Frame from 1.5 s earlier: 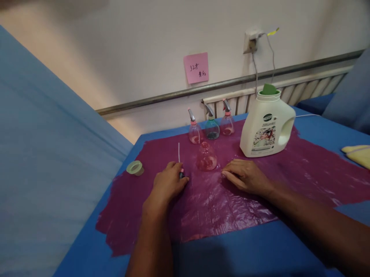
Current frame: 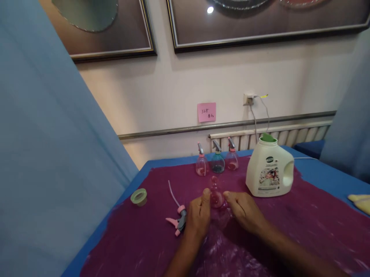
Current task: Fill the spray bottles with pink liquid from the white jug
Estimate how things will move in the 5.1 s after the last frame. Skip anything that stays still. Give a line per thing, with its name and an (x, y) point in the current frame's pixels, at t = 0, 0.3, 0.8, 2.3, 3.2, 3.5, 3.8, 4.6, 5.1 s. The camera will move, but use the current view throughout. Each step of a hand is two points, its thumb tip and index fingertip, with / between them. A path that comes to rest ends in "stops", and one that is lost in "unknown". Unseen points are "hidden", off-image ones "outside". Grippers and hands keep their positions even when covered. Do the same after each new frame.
white detergent jug: (269, 170) (269, 170) (269, 170) hidden (281, 173) (277, 177) (275, 177) (275, 173) (277, 171)
right hand: (222, 190)/(233, 208) (228, 189)/(238, 210) (230, 186)/(239, 208) unknown

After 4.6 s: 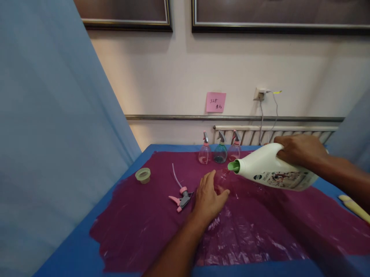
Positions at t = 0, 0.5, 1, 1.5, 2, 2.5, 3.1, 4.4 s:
white detergent jug: (276, 168) (279, 166) (280, 164) stops
right hand: (280, 149)/(279, 151) (277, 147)/(279, 147) (279, 144)/(280, 144) (280, 143)/(281, 142) stops

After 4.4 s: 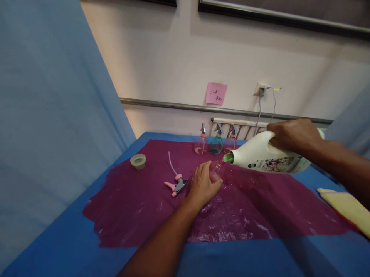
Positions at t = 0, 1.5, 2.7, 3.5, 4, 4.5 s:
white detergent jug: (271, 155) (258, 158) (245, 160) (262, 160) stops
clear pink spray bottle: (216, 171) (213, 171) (210, 171) (213, 180) hidden hidden
pink and grey spray head with tube: (178, 185) (178, 185) (178, 185) (178, 185) (179, 191) (184, 143)
right hand: (271, 136)/(272, 136) (269, 147)/(266, 146) (264, 157)/(262, 159) (222, 180)/(216, 178) (176, 191)/(175, 187) (185, 154)/(182, 146)

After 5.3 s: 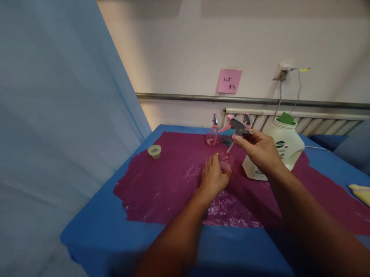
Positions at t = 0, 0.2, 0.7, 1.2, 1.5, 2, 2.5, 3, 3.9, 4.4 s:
pink and grey spray head with tube: (236, 125) (229, 141) (228, 141) (228, 143) (230, 142) (231, 142) (232, 142) (231, 142) stops
left hand: (228, 170)/(219, 154) (227, 171)/(221, 156) (227, 171)/(221, 154) (227, 171)/(221, 154) (229, 170)/(221, 155) (227, 167)/(226, 146) (228, 166)/(228, 145) (228, 167)/(221, 142) (228, 165)/(226, 147) (229, 166)/(226, 146)
right hand: (233, 138)/(234, 135) (226, 150)/(227, 147) (227, 151)/(224, 150) (226, 152)/(225, 150) (225, 151)/(227, 150) (223, 151)/(228, 150) (227, 149)/(230, 139) (226, 151)/(227, 139) (224, 151)/(227, 144) (227, 151)/(227, 142)

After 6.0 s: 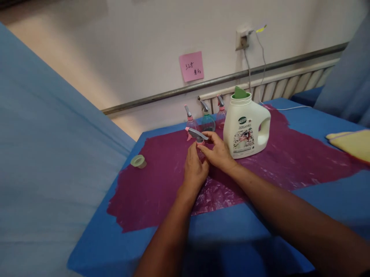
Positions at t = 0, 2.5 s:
clear pink spray bottle: (201, 156) (170, 136)
pink and grey spray head with tube: (197, 135) (161, 120)
left hand: (207, 156)/(201, 142) (198, 126)/(189, 122)
right hand: (198, 145)/(200, 134) (195, 156)/(190, 148)

